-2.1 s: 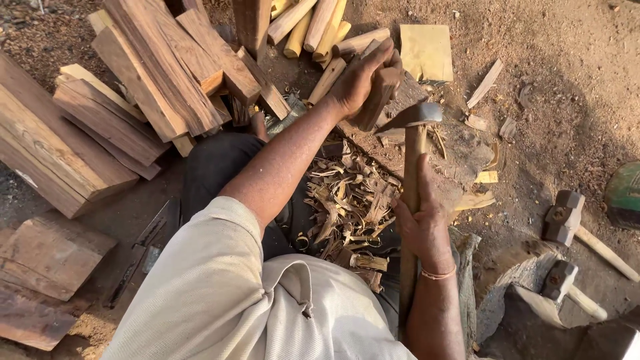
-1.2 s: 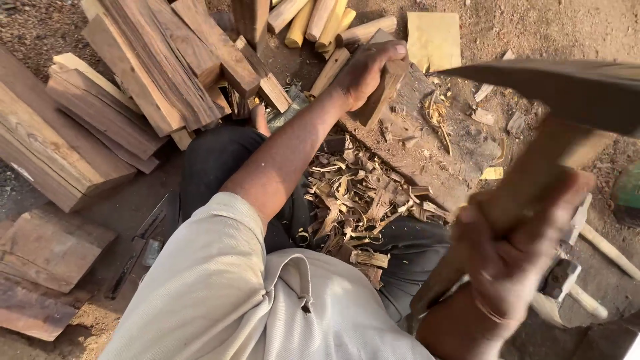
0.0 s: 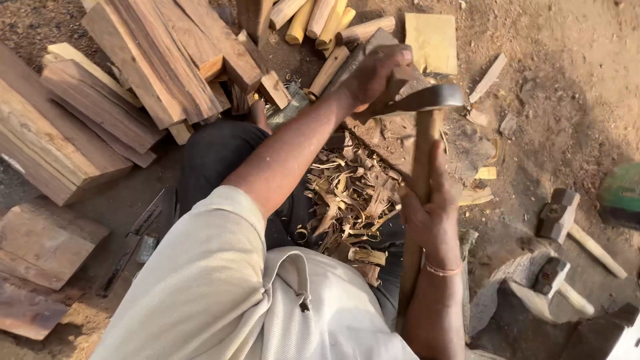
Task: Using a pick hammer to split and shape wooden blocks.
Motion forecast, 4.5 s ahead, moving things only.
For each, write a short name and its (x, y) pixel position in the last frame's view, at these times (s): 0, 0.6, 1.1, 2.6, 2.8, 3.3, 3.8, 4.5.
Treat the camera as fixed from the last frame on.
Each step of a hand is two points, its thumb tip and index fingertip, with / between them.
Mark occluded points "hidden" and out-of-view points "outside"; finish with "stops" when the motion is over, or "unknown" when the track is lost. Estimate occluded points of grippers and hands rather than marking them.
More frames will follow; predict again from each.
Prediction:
pick hammer with wooden handle: (425, 155) (409, 160) (410, 173) (473, 171) (427, 155) (449, 160) (449, 163) (416, 162)
dark brown wooden block: (390, 88) (380, 72) (368, 67) (383, 93) (382, 91) (381, 95) stops
left hand: (407, 61)/(402, 67) (382, 25)/(392, 48) (365, 5)/(390, 37) (409, 54)/(402, 70) (404, 55)/(397, 71) (405, 54)/(398, 71) (402, 50)/(395, 69) (409, 57)/(399, 70)
right hand: (410, 187)/(444, 139) (394, 194)/(422, 146) (392, 203)/(428, 160) (435, 204)/(495, 163) (412, 192)/(453, 144) (420, 200)/(465, 151) (425, 203)/(469, 160) (399, 192)/(429, 145)

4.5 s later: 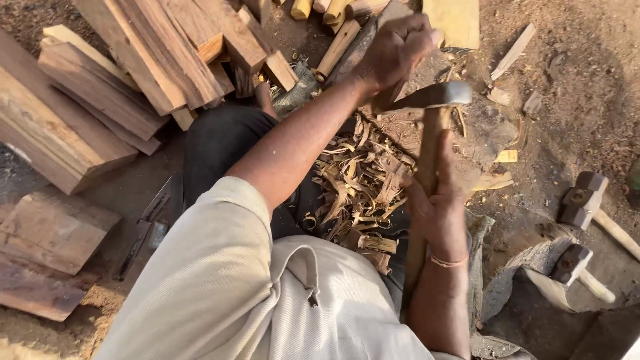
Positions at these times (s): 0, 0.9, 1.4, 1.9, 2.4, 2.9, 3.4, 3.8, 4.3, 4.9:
pick hammer with wooden handle: (431, 152) (450, 152) (429, 153) (485, 158) (471, 152) (509, 151) (472, 159) (411, 153) (404, 154) (405, 158)
dark brown wooden block: (398, 80) (392, 77) (392, 75) (390, 75) (398, 77) (396, 74) (414, 76) (386, 80) (393, 75) (391, 75)
left hand: (428, 37)/(416, 51) (426, 26)/(415, 37) (422, 26)/(411, 33) (419, 28)/(413, 48) (423, 34)/(414, 51) (428, 36)/(416, 56) (411, 29)/(408, 53) (412, 36)/(408, 57) (411, 35)/(410, 51) (409, 25)/(407, 51)
right hand: (410, 184)/(445, 135) (427, 186)/(471, 141) (417, 186)/(453, 140) (443, 199)/(501, 159) (440, 192)/(485, 148) (455, 186)/(513, 134) (443, 195)/(490, 140) (407, 179)/(430, 132) (398, 186)/(419, 133) (398, 182)/(422, 134)

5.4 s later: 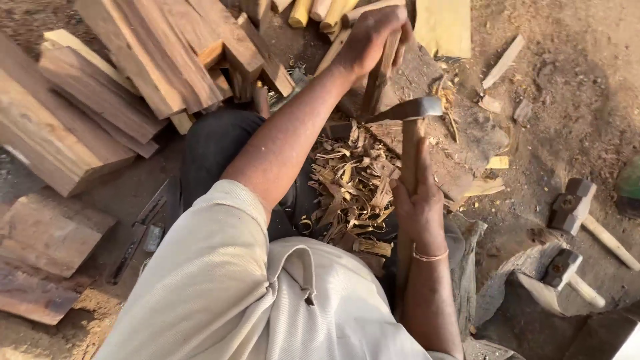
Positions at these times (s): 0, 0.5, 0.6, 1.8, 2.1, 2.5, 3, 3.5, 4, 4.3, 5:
pick hammer with wooden handle: (411, 160) (409, 162) (411, 162) (436, 142) (473, 146) (421, 147) (495, 162) (417, 141) (473, 151) (432, 148) (409, 164)
dark brown wooden block: (380, 70) (378, 72) (382, 71) (384, 78) (384, 77) (387, 79) (383, 82) (376, 68) (375, 82) (381, 79) (381, 69)
left hand: (399, 14)/(404, 41) (393, 5)/(400, 40) (398, 6)/(404, 40) (412, 37)/(410, 53) (410, 39)/(407, 56) (411, 41)/(404, 58) (414, 41)/(404, 58) (395, 16)/(397, 34) (399, 43)/(395, 58) (398, 31)/(396, 42) (399, 26)/(387, 49)
right hand: (398, 180)/(427, 138) (390, 184)/(424, 136) (392, 185)/(426, 137) (428, 178)/(471, 126) (436, 183)/(489, 140) (410, 183)/(440, 131) (440, 194)/(510, 150) (405, 163)/(439, 112) (435, 180)/(502, 136) (426, 158)/(434, 121) (403, 187)/(431, 140)

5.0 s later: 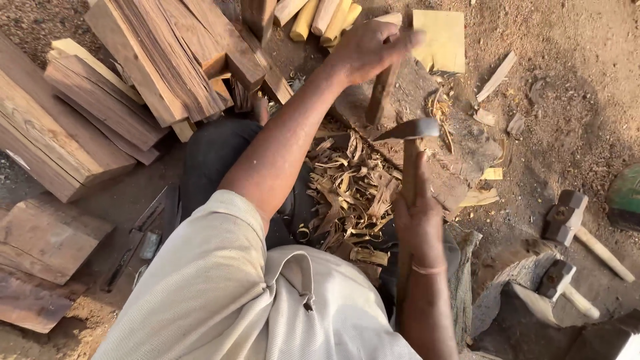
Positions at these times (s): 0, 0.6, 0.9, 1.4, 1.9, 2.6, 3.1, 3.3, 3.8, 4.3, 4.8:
pick hammer with wooden handle: (411, 175) (417, 175) (413, 175) (430, 169) (458, 162) (519, 179) (517, 181) (427, 162) (423, 161) (399, 171) (404, 163)
dark brown wooden block: (385, 78) outside (401, 59) (392, 83) (392, 88) (393, 85) (392, 88) (393, 87) (391, 86) (386, 85) (386, 85)
left hand: (404, 36)/(392, 58) (419, 66)/(432, 6) (421, 75)/(431, 37) (412, 60)/(420, 71) (412, 64)/(415, 72) (413, 66)/(415, 75) (410, 66)/(415, 74) (409, 63)/(414, 72) (408, 61)/(409, 70) (401, 60)/(406, 68) (397, 55)/(400, 65)
right hand: (405, 197)/(434, 151) (398, 198)/(436, 155) (394, 194)/(432, 152) (413, 195)/(446, 147) (429, 188)/(488, 139) (457, 206)/(546, 181) (460, 198)/(536, 165) (410, 186)/(453, 134) (406, 182)/(448, 133) (394, 187)/(417, 140) (409, 177)/(442, 134)

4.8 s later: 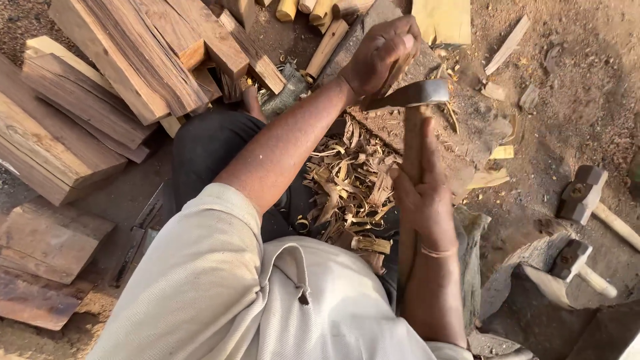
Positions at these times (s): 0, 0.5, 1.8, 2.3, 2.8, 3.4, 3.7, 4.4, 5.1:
pick hammer with wooden handle: (413, 150) (405, 159) (412, 157) (411, 157) (404, 155) (440, 164) (445, 153) (438, 168) (438, 168)
dark brown wooden block: (393, 67) (387, 67) (389, 66) (389, 65) (388, 65) (401, 56) (434, 40) (430, 72) (386, 54)
left hand: (403, 34)/(408, 44) (402, 30)/(407, 41) (412, 26)/(412, 44) (409, 27)/(409, 47) (408, 24)/(408, 45) (433, 12)/(442, 12) (450, 53)/(444, 45) (457, 87)/(452, 90) outside/(420, 10)
right hand: (420, 165)/(454, 117) (396, 178)/(428, 127) (418, 185)/(450, 124) (425, 186)/(455, 135) (413, 179)/(438, 134) (410, 174)/(450, 129) (410, 160)/(453, 116) (448, 84)/(461, 62) (452, 199)/(499, 160)

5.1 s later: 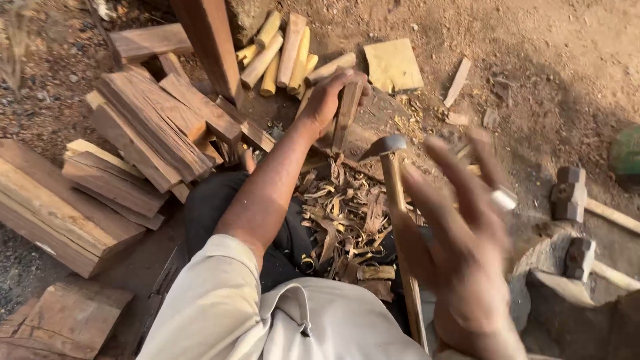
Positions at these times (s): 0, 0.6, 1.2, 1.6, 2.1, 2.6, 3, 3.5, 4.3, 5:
pick hammer with wooden handle: (394, 190) (398, 194) (398, 194) (399, 192) (394, 184) (403, 165) (486, 170) (559, 184) (429, 161) (425, 163)
dark brown wooden block: (346, 113) (355, 116) (362, 111) (351, 115) (350, 118) (352, 126) (352, 133) stops
left hand: (349, 66)/(365, 78) (369, 94)/(355, 84) (368, 81)/(368, 78) (345, 73)/(368, 77) (354, 79)/(365, 95) (365, 96)/(367, 103) (363, 98)/(369, 112) (367, 104)/(370, 115) (366, 98)/(370, 112) (360, 98)/(360, 112)
right hand: (402, 209)/(419, 173) (383, 219)/(402, 178) (381, 217)/(412, 174) (382, 213)/(414, 173) (392, 209)/(403, 163) (398, 190)/(422, 139) (444, 206)/(490, 168) (467, 221)/(492, 196) (409, 190)/(444, 133) (411, 197)/(445, 145)

